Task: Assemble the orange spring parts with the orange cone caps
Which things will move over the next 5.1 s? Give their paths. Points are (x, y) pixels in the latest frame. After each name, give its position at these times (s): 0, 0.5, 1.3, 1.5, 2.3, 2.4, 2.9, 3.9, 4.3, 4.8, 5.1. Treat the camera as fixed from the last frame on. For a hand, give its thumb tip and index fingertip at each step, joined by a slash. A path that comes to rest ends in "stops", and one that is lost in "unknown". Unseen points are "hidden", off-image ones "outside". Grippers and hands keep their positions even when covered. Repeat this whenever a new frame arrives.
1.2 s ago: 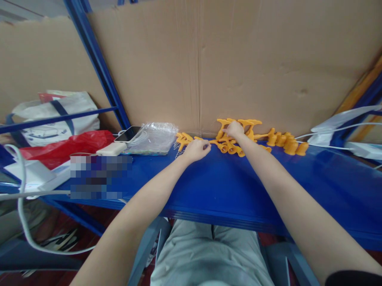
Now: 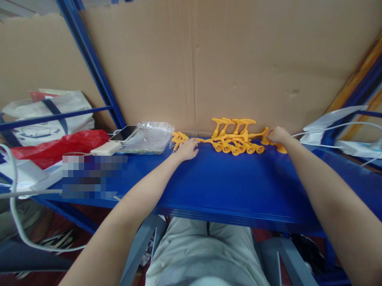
orange T-handle spring part: hidden hidden hidden hidden hidden hidden (199, 138) (206, 155) (203, 146) (209, 142) (208, 142)
orange cone cap: hidden (269, 147) (269, 147) (269, 147) (269, 149) (269, 149) (269, 148) (267, 145) (266, 136) (237, 141) (237, 142)
left hand: (196, 149)/(200, 143) (196, 149)/(200, 144) (192, 146)/(197, 141) (188, 144)/(193, 141) (185, 145)/(190, 143) (186, 142)/(190, 141) (199, 134)/(204, 134) (197, 154)/(203, 154) (198, 150)/(201, 145) (202, 147)/(204, 141) (202, 146)/(203, 142)
right hand: (267, 137)/(266, 137) (271, 139)/(270, 142) (275, 139)/(273, 141) (272, 140)/(271, 141) (266, 144)/(268, 145) (265, 144)/(267, 145) (265, 145)/(266, 144) (260, 149)/(264, 150) (264, 141)/(265, 133) (238, 143)/(233, 138) (236, 145)/(232, 140)

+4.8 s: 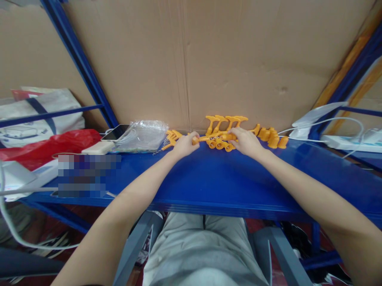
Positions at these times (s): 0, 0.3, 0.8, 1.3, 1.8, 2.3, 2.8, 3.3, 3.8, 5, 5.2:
orange cone cap: (230, 137) (229, 139) (223, 140) (223, 140) (223, 140) (223, 140) stops
left hand: (196, 144)/(198, 139) (196, 144)/(197, 139) (200, 142)/(201, 137) (203, 142)/(201, 138) (203, 143)/(202, 138) (204, 142)/(202, 138) (203, 142)/(200, 138) (204, 142)/(201, 138) stops
right hand: (230, 140)/(226, 135) (229, 142)/(225, 137) (222, 142)/(217, 138) (220, 145)/(218, 138) (224, 132)/(225, 139) (222, 135)/(227, 144) (220, 141)/(222, 137) (221, 137)/(221, 136) (221, 135)/(223, 141) (224, 140)/(225, 134) (224, 140)/(226, 137)

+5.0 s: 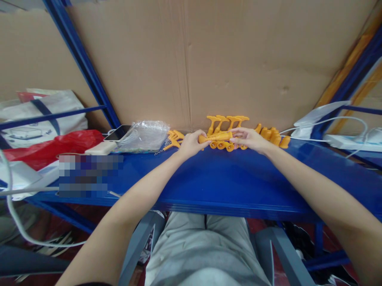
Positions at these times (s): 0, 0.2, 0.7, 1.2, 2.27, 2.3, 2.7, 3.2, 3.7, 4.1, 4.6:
orange T-handle spring part: (208, 139) (208, 139) (209, 140) (209, 140) (215, 147) (215, 147) (218, 143) (221, 141) (225, 131) (217, 114) (207, 121)
orange cone cap: (225, 136) (224, 136) (226, 138) (226, 140) (229, 147) (230, 147) (231, 147) (232, 145) (235, 137) (217, 129) (205, 131)
orange T-handle spring part: hidden hidden hidden hidden (190, 139) (190, 139) (191, 139) (192, 140) (197, 146) stops
left hand: (209, 141)/(205, 138) (208, 141)/(205, 139) (209, 141)/(206, 138) (208, 142)/(206, 137) (212, 149)/(213, 145) (213, 149)/(213, 146) (201, 140)/(206, 132) (188, 146)/(192, 142) (193, 148)/(191, 150) stops
right hand: (226, 139)/(226, 133) (225, 139)/(227, 137) (224, 130)/(229, 140) (225, 130)/(230, 143) (219, 148)/(218, 147) (219, 148)/(217, 147) (225, 146)/(224, 147) (228, 144)/(228, 145) (231, 137)/(231, 138) (216, 122)/(216, 122) (205, 125)/(205, 126)

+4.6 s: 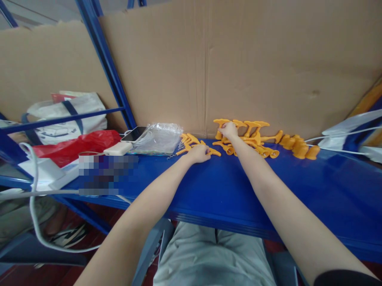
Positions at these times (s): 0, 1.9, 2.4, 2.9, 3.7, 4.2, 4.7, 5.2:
left hand: (208, 155)/(207, 156) (207, 155)/(207, 154) (208, 155)/(207, 155) (207, 154)/(207, 154) (208, 155)/(207, 155) (207, 156)/(210, 148) (207, 151)/(210, 151) (209, 156)/(217, 152)

